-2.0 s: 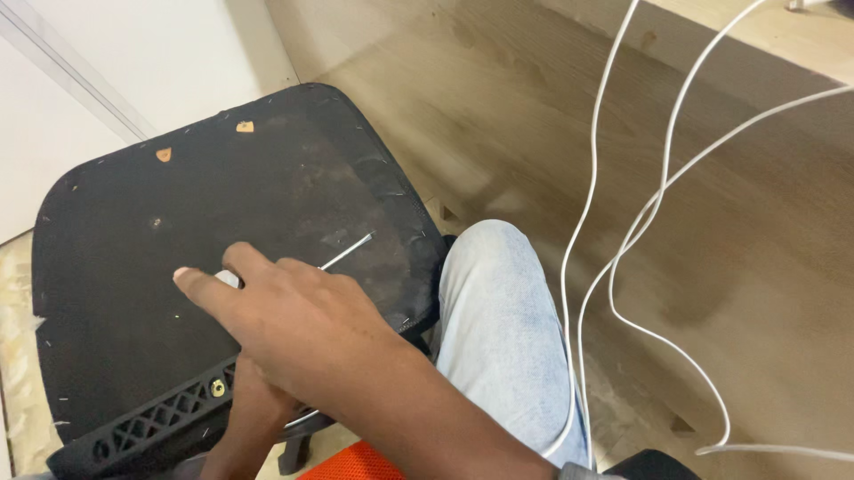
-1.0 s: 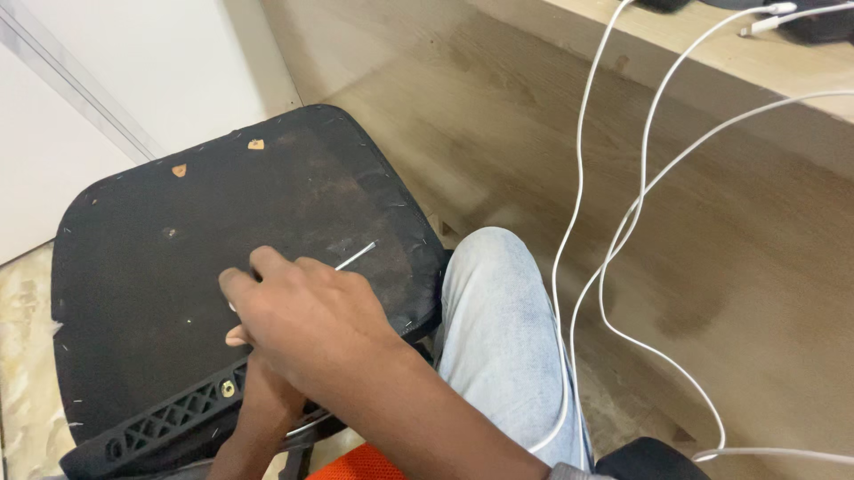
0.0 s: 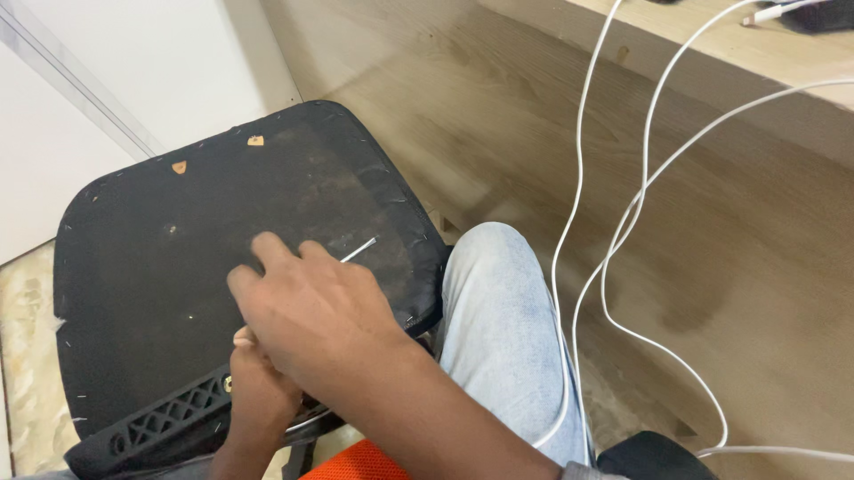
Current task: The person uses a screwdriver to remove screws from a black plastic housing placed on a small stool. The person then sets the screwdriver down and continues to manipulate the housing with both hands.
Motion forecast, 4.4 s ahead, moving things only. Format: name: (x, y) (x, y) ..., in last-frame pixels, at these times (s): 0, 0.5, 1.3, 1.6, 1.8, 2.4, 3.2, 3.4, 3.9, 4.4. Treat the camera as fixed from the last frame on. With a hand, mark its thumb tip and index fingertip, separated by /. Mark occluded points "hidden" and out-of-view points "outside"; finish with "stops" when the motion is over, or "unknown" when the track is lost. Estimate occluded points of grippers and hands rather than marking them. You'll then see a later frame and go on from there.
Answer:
small red and black screwdriver with white cap: (249, 307) (244, 333) (233, 315) (235, 310) (230, 310) (233, 306) (240, 306) (250, 316) (243, 310) (247, 295)
left hand: (306, 343)/(300, 335) (273, 319)/(270, 291) (273, 320)/(258, 286) (264, 312)/(246, 281) (260, 318)/(251, 293) (267, 319)/(258, 290) (269, 321)/(246, 283) (275, 323)/(252, 281) (273, 327)/(260, 296) (325, 329)/(314, 301)
right hand: (267, 337)/(271, 310) (265, 335)/(208, 298) (269, 314)/(215, 295) (261, 321)/(202, 301) (250, 328)/(230, 300) (255, 324)/(236, 297) (261, 327)/(252, 305) (262, 321)/(217, 294) (264, 331)/(253, 308) (248, 315)/(223, 273)

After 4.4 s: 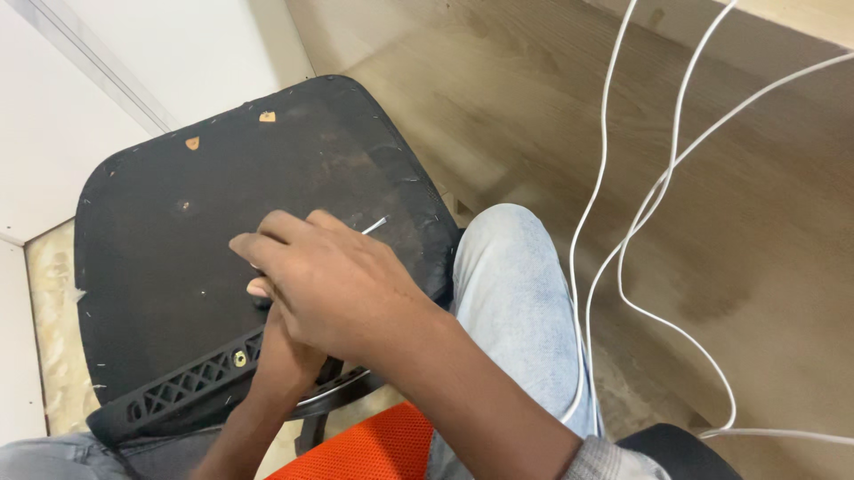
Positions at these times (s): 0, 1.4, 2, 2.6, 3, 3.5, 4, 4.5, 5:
small red and black screwdriver with white cap: (256, 267) (271, 252) hidden hidden hidden (234, 275) (231, 264) (224, 292) (238, 322)
left hand: (336, 304)/(325, 277) (340, 315)/(324, 296) (332, 316)/(323, 298) (311, 312)/(298, 269) (285, 316)/(277, 274) (276, 309)/(259, 272) (275, 294)/(257, 265) (284, 301)/(250, 264) (280, 307)/(267, 288)
right hand: (257, 286)/(232, 244) (277, 315)/(248, 258) (304, 276)/(342, 260) (303, 313)/(336, 305) (292, 323)/(291, 270) (249, 311)/(278, 269) (261, 309)/(212, 291) (269, 318)/(226, 277) (253, 308)/(249, 283)

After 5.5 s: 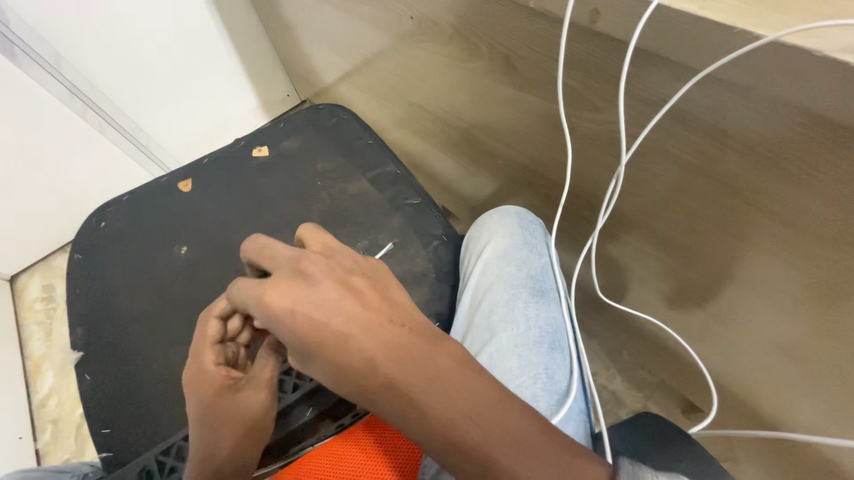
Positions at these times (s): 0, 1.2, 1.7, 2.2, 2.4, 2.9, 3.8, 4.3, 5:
small red and black screwdriver with white cap: hidden hidden hidden hidden hidden hidden hidden (268, 371) (239, 325)
left hand: (285, 339)/(268, 304) (351, 367)/(328, 309) (330, 348)/(329, 330) (347, 338)/(345, 340) (352, 333)/(351, 319) (344, 345)/(337, 340) (323, 360)/(315, 315) (309, 345)/(292, 305) (269, 340)/(249, 309)
right hand: (278, 333)/(256, 318) (291, 370)/(284, 310) (346, 332)/(344, 321) (301, 332)/(328, 311) (342, 371)/(322, 342) (280, 354)/(314, 323) (316, 369)/(302, 320) (303, 374)/(311, 323) (258, 357)/(217, 343)

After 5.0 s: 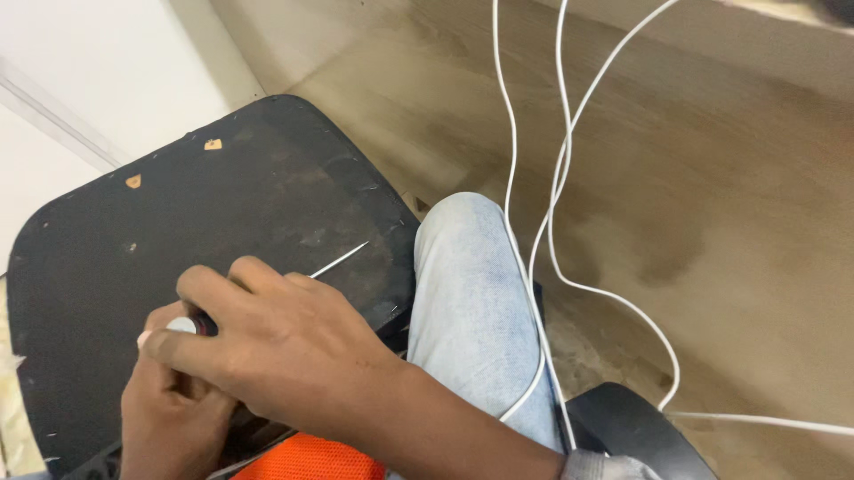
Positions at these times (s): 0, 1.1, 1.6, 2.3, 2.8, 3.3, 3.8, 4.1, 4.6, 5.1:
small red and black screwdriver with white cap: (195, 327) (243, 284) (247, 261) (250, 247) (225, 299) stops
large black-handled screwdriver: (318, 273) (318, 273) (318, 273) (318, 273) (158, 343) (228, 290) (222, 314) (246, 313) (226, 311) (234, 295)
left hand: (238, 341)/(216, 310) (354, 347)/(324, 294) (309, 338)/(302, 314) (248, 324)/(211, 298) (214, 326)/(178, 312) (308, 343)/(296, 320) (317, 336)/(317, 322) (312, 333)/(309, 319) (335, 324)/(273, 279) (315, 332)/(307, 327)
right hand: (215, 359)/(167, 347) (253, 364)/(213, 296) (276, 281)/(283, 249) (294, 240)/(291, 223) (236, 322)/(168, 294) (256, 272)/(239, 171) (266, 293)/(223, 211) (262, 290)/(238, 211) (227, 316)/(206, 259) (228, 311)/(198, 263)

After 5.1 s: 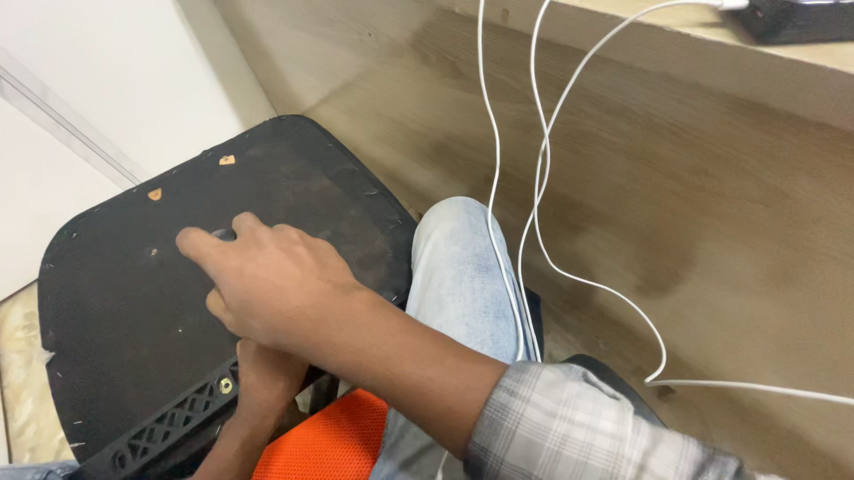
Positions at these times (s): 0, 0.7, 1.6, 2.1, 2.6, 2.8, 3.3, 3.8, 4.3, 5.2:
large black-handled screwdriver: (227, 239) hidden hidden (226, 284) (218, 274) (210, 271) (224, 262) (231, 273) hidden hidden
left hand: (304, 327)/(297, 323) (309, 329)/(303, 328) (301, 324)/(299, 322) (301, 319)/(303, 322) (312, 322)/(306, 321) (317, 320)/(308, 315) (319, 319)/(309, 310) (318, 323)/(307, 317) (308, 322)/(304, 327) (307, 320)/(304, 323)
right hand: (224, 289)/(200, 249) (224, 310)/(179, 287) (219, 300)/(237, 269) (225, 299)/(232, 264) (214, 286)/(203, 240) (209, 290)/(196, 253) (209, 270)/(205, 228) (226, 274)/(242, 245) (219, 290)/(209, 263) (262, 324)/(223, 285)

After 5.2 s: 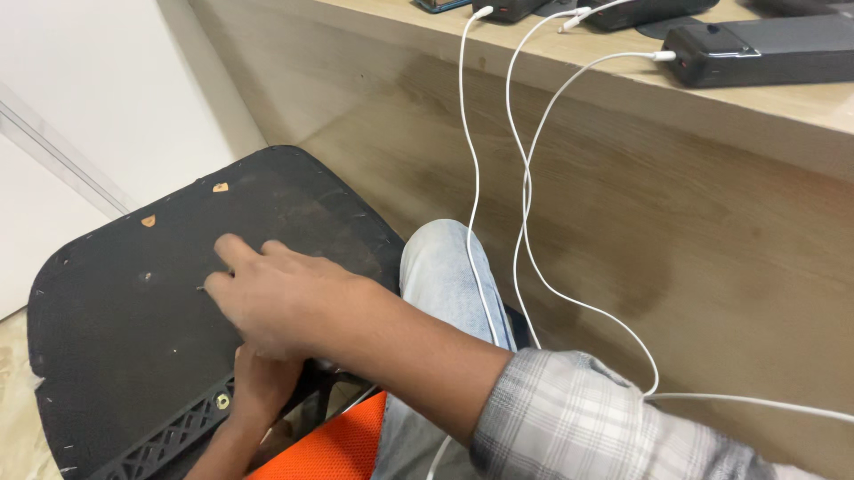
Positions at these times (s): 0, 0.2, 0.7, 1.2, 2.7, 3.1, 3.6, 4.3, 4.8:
left hand: (297, 339)/(293, 342) (297, 341)/(291, 342) (299, 351)/(293, 350) (301, 357)/(293, 350) (297, 355)/(290, 346) (299, 356)/(289, 350) (302, 356)/(295, 349) (301, 354)/(294, 348) (299, 366)/(290, 352)
right hand: (259, 334)/(223, 298) (258, 333)/(225, 292) (261, 334)/(252, 304) (247, 334)/(250, 298) (247, 336)/(254, 303) (245, 326)/(259, 301) (258, 335)/(253, 309) (257, 351)/(250, 318) (267, 335)/(255, 306)

